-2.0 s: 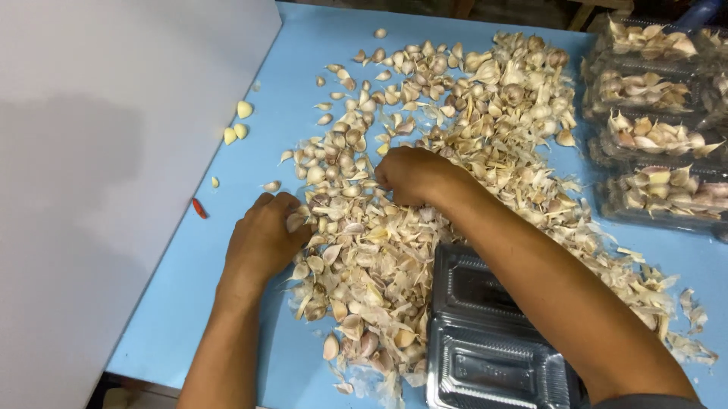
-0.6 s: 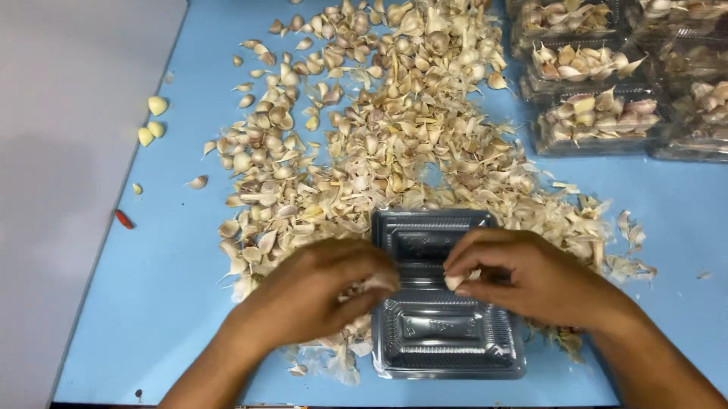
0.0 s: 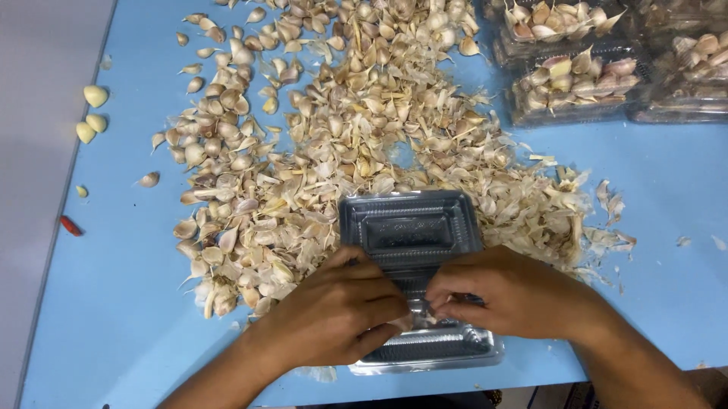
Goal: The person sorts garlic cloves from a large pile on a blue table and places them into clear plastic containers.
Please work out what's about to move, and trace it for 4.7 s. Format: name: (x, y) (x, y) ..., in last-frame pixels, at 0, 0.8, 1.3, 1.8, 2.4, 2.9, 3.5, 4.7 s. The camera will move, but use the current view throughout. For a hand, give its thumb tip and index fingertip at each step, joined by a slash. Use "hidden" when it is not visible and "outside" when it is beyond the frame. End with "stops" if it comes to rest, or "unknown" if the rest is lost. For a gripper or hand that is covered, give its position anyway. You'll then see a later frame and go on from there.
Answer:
tan garlic clove: hidden hidden hidden hidden (394, 125) (398, 129) (430, 114) (549, 188)
left hand: (409, 323)/(403, 322) (399, 329)/(400, 326) (394, 338)/(395, 326) (387, 332)/(378, 316) (393, 325)/(377, 311) (379, 280)/(377, 256) (382, 144)/(393, 131) (411, 146)/(412, 127)
right hand: (436, 314)/(432, 311) (428, 306)/(415, 297) (414, 170)/(400, 167) (384, 121)/(355, 94) (399, 141)/(385, 132) (399, 149)/(388, 132) (433, 128)/(427, 101) (533, 210)/(521, 181)

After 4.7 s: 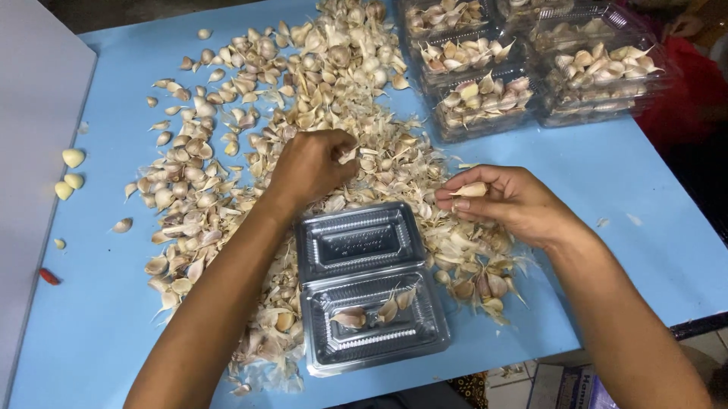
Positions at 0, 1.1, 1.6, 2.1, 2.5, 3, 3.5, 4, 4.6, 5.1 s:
tan garlic clove: (471, 190) (393, 306) (402, 312) (410, 318) stops
slim yellowish garlic clove: (348, 155) (367, 310) (377, 300) (390, 293) stops
small beige garlic clove: hidden hidden hidden hidden hidden hidden (364, 201) (381, 313) (372, 316) (368, 316)
left hand: (353, 169)/(352, 153) (354, 323)/(357, 316) (344, 329)/(352, 321) (273, 388)/(278, 379) (165, 332)/(129, 303) (252, 276)/(246, 247) (297, 195)/(303, 198) (302, 189)/(302, 195) (301, 191)/(308, 191) (304, 239)/(303, 227)
right hand: (457, 209)/(445, 187) (380, 326)/(375, 302) (387, 317)/(377, 311) (423, 339)/(411, 320) (403, 284)/(394, 265) (344, 167)/(335, 166) (364, 210)/(362, 211) (393, 341)/(379, 311) (394, 334)/(389, 319) (384, 318)/(380, 303)

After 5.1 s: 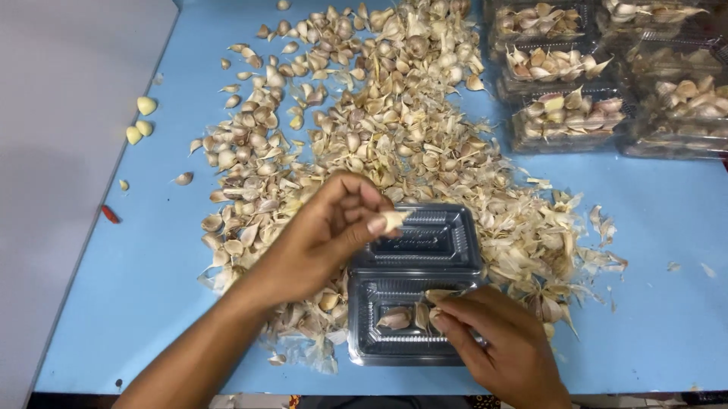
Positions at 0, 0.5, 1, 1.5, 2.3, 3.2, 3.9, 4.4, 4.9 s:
pale pointed garlic clove: (392, 220) (397, 334) (396, 353) (405, 346) (417, 335) stops
handful of garlic cloves: hidden hidden hidden hidden hidden (394, 70) (388, 84) (386, 86) (382, 78)
left hand: (381, 224)/(381, 212) (387, 338)/(387, 333) (395, 368)/(394, 347) (398, 350)/(399, 340) (334, 256)/(344, 236) (387, 86)/(392, 69) (383, 99)/(379, 80) (381, 102)/(383, 83) (378, 98)/(382, 76)
right hand: (440, 319)/(437, 303) (404, 346)/(400, 325) (406, 355)/(407, 349) (414, 354)/(419, 358) (546, 302)/(516, 276) (394, 94)/(396, 70) (400, 101)/(394, 89) (398, 98)/(387, 86) (393, 103)/(389, 85)

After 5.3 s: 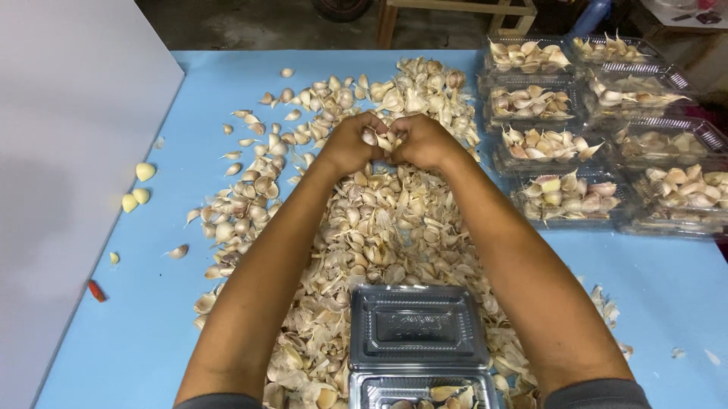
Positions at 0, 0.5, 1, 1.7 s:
handful of garlic cloves: (382, 139) (402, 173) (429, 227) (411, 326)
left hand: (384, 154)/(384, 132) (402, 188)/(406, 167) (430, 241)/(439, 219) (393, 342)/(397, 322)
right hand: (388, 163)/(388, 143) (409, 197)/(406, 180) (428, 244)/(425, 228) (447, 344)/(427, 315)

